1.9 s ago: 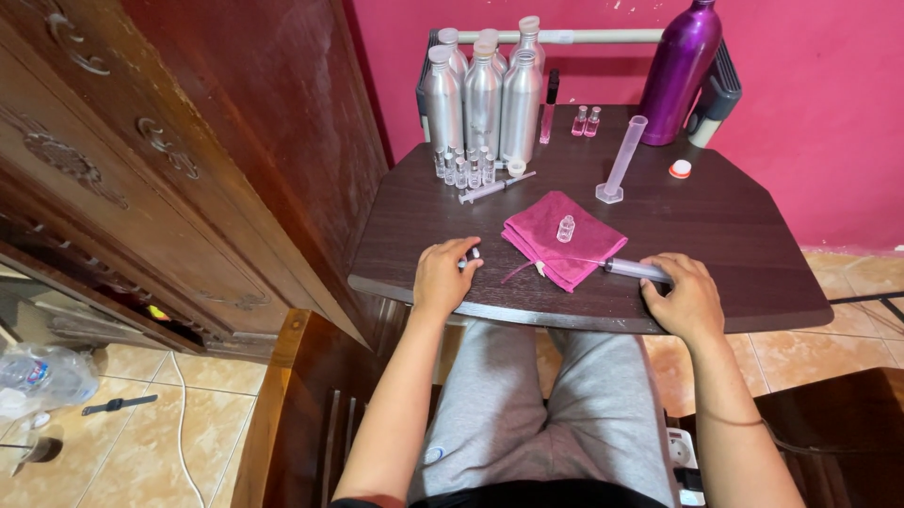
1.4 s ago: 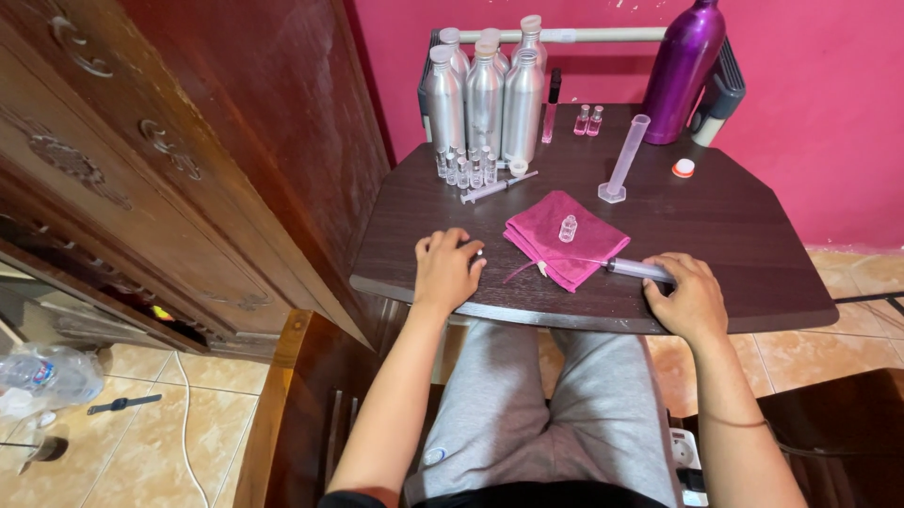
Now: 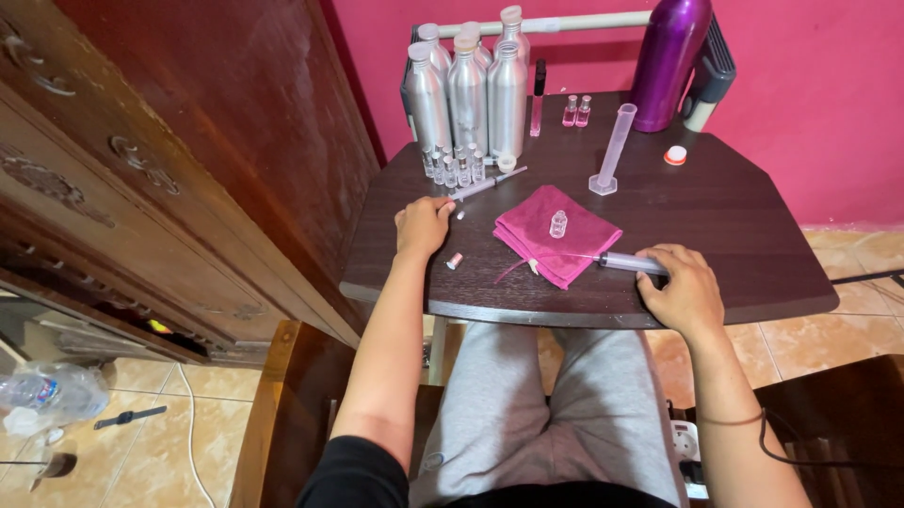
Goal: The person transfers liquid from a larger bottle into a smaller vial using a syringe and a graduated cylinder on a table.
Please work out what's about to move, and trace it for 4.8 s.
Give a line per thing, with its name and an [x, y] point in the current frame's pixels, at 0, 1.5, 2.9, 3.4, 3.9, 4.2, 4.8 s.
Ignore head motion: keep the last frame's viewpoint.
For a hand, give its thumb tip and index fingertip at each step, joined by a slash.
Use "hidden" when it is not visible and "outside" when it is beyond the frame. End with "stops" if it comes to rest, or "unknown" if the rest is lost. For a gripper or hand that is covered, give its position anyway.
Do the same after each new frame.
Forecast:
small silver vial cap: [453, 261] [464, 220] [449, 223] [448, 227] hidden hidden hidden
left hand: [451, 205]/[452, 202] [473, 229]/[473, 218] [446, 231]/[454, 221] [449, 228]/[455, 206] [465, 224]/[470, 212] [455, 207]/[459, 201] [469, 219]/[467, 214]

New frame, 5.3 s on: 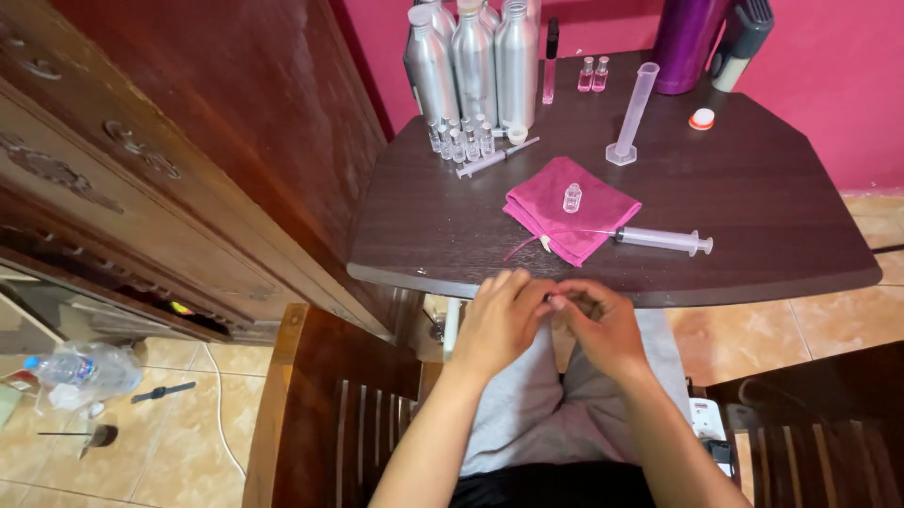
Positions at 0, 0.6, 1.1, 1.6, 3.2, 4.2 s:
small silver vial cap: hidden [532, 308] [486, 249] [446, 196] [457, 306] [457, 306]
left hand: [552, 308]/[549, 293] [522, 305]/[531, 282] [509, 301]/[512, 283] [458, 200]/[465, 185] [419, 172]/[426, 156] [377, 208]/[362, 191]
right hand: [558, 302]/[558, 287] [540, 317]/[539, 309] [548, 321]/[550, 302] [540, 363]/[535, 344] [765, 238]/[759, 185] unknown

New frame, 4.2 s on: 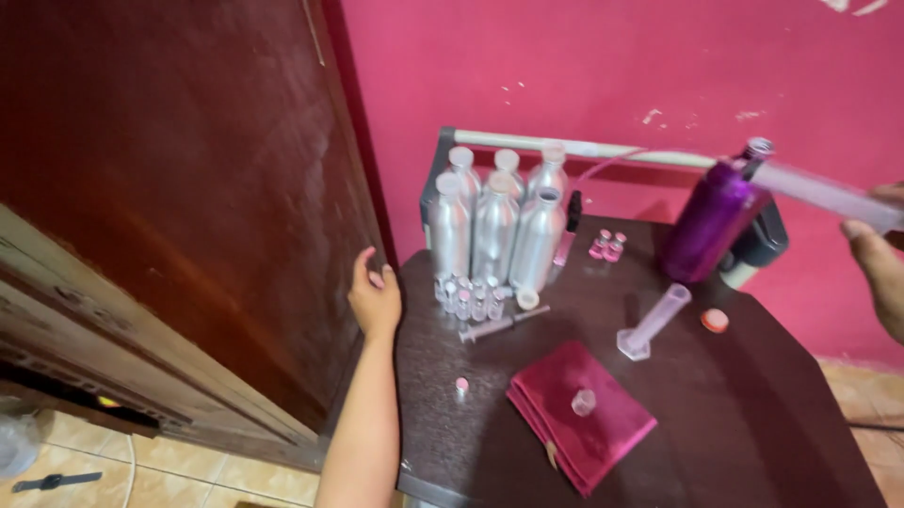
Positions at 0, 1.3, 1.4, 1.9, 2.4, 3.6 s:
large plastic syringe with tube: hidden [560, 168] [557, 167] [562, 160] [558, 158] [645, 83]
left hand: [382, 270]/[370, 251] [390, 282]/[379, 263] [390, 282]/[379, 264] [391, 284]/[382, 266] [392, 286]/[385, 268] [405, 291]/[388, 287]

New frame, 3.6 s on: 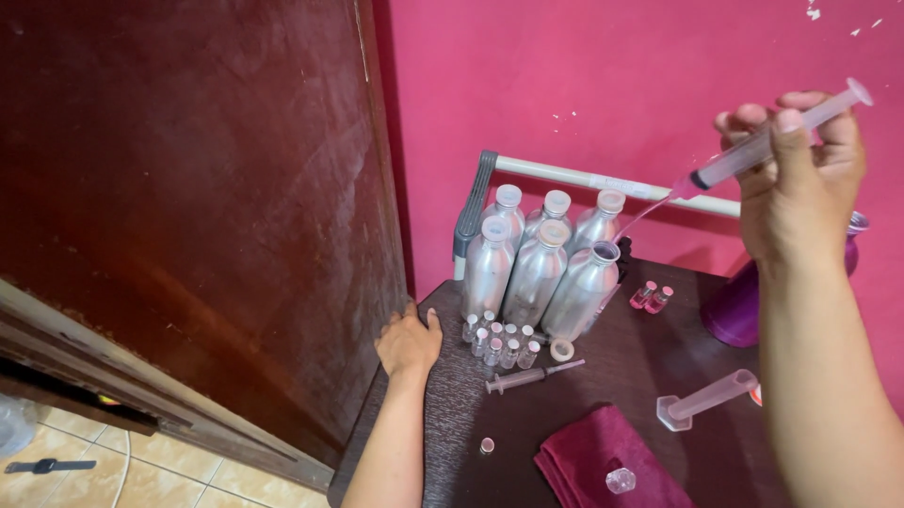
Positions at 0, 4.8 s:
large plastic syringe with tube: [770, 143] outside
left hand: [431, 311]/[412, 304] [431, 322]/[423, 318]
right hand: [783, 111]/[789, 104] outside

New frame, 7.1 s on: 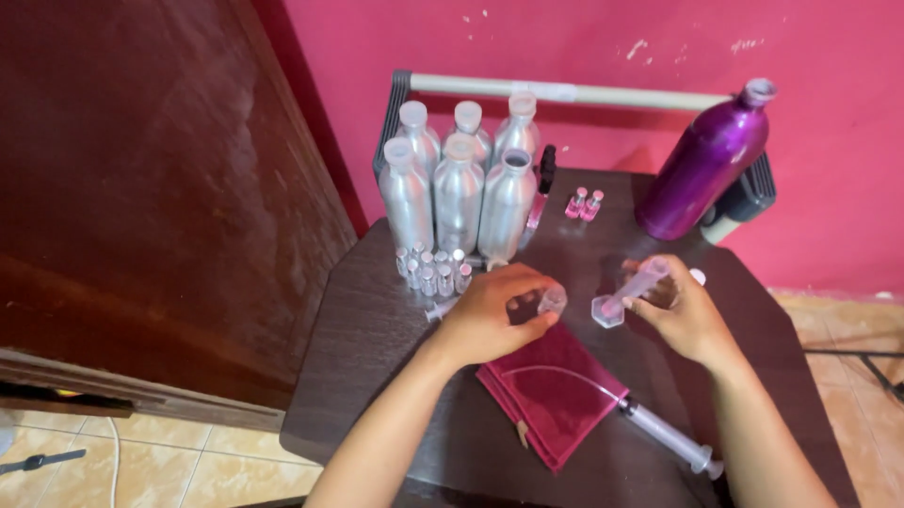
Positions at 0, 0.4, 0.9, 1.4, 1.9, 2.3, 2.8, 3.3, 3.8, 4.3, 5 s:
small clear glass vial: [551, 301] [613, 301] [644, 302] [662, 315] [652, 320] [655, 329] stops
plastic graduated cylinder: [633, 289] [717, 271] [760, 268] [760, 256] [760, 255] [761, 253] [764, 253] [765, 253] [769, 253] stops
left hand: [553, 319]/[556, 287] [616, 323]/[624, 297] [641, 327]/[654, 293] [653, 328]/[677, 305] [644, 336]/[668, 311] [644, 340]/[671, 320] [645, 345]/[672, 321] [647, 345]/[673, 324] stops
right hand: [623, 305]/[638, 267] [696, 280]/[710, 246] [738, 283]/[756, 256] [744, 279]/[755, 241] [741, 275]/[741, 246] [742, 281]/[746, 250] [746, 278]/[750, 253] [748, 276]/[751, 258] stops

